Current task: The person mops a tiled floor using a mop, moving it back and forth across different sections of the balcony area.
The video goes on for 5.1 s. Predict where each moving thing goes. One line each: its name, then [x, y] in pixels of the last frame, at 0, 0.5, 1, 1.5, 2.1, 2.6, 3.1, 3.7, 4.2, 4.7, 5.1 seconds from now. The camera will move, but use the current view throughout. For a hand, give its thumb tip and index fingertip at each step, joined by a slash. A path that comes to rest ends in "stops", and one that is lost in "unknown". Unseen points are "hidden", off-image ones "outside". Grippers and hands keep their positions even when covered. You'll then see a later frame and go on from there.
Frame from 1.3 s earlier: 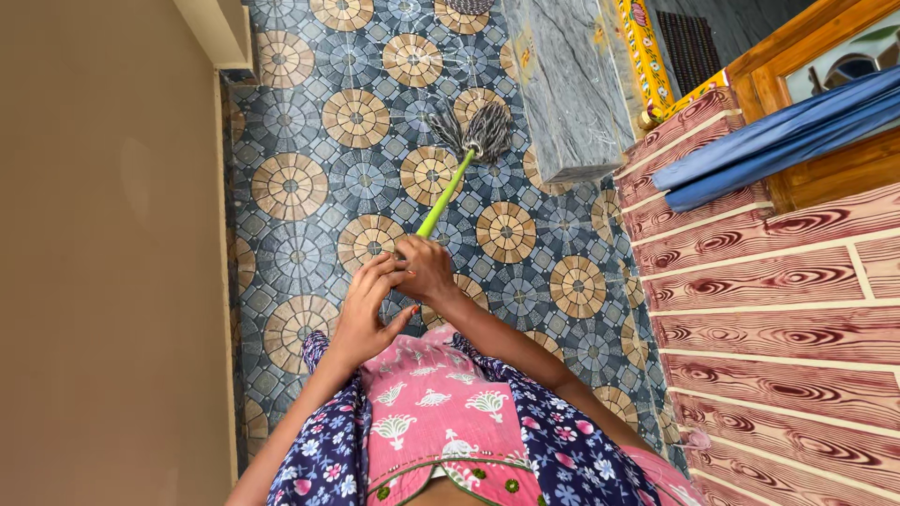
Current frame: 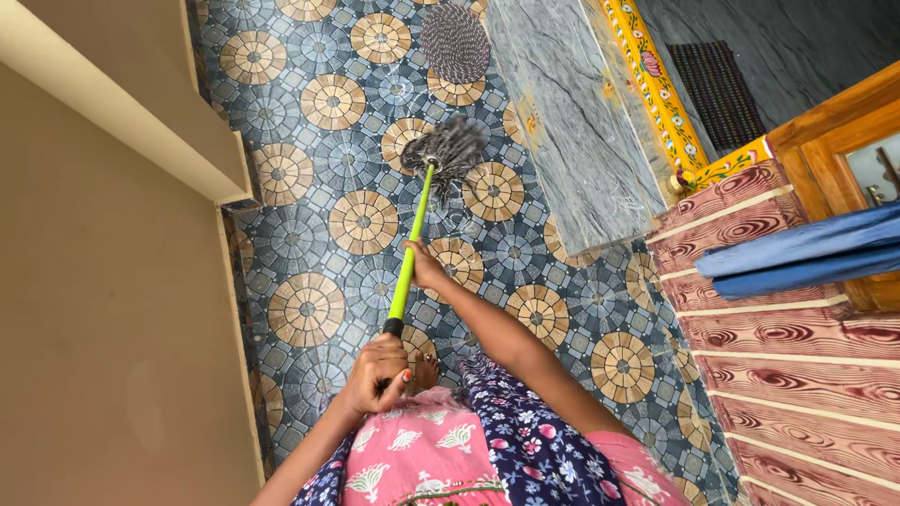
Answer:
string mop with green handle: [416, 228] [201, 317] [321, 257] [384, 373] [257, 342] [338, 471] outside outside [316, 420] [169, 482] outside
left hand: [407, 374]/[391, 380] outside [112, 207]/[152, 239] [294, 283]/[294, 312] outside/[30, 486] outside outside outside outside outside outside
right hand: [402, 273]/[399, 238] [215, 330]/[221, 315] [338, 273]/[346, 261] [393, 360]/[400, 356] [285, 340]/[282, 322] [360, 422]/[361, 405] outside outside [353, 382]/[357, 362] [209, 425]/[234, 410] outside/[406, 501]

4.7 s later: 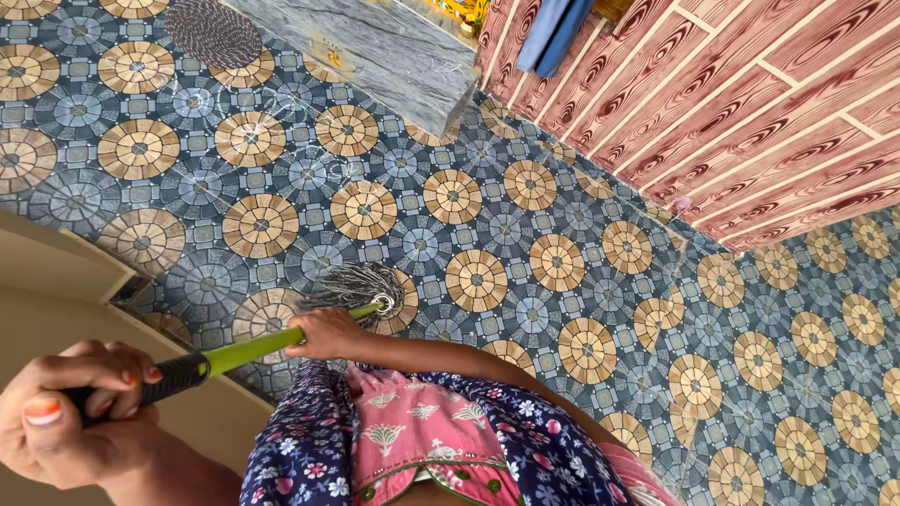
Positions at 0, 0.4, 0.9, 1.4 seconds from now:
string mop with green handle: [307, 333] [494, 324] [611, 445] [515, 413]
left hand: [47, 399]/[124, 377] [411, 298]/[420, 305] [576, 380]/[558, 398] [467, 397]/[449, 415]
right hand: [292, 351]/[300, 336] [462, 326]/[469, 311] [581, 423]/[595, 420] [497, 391]/[506, 385]

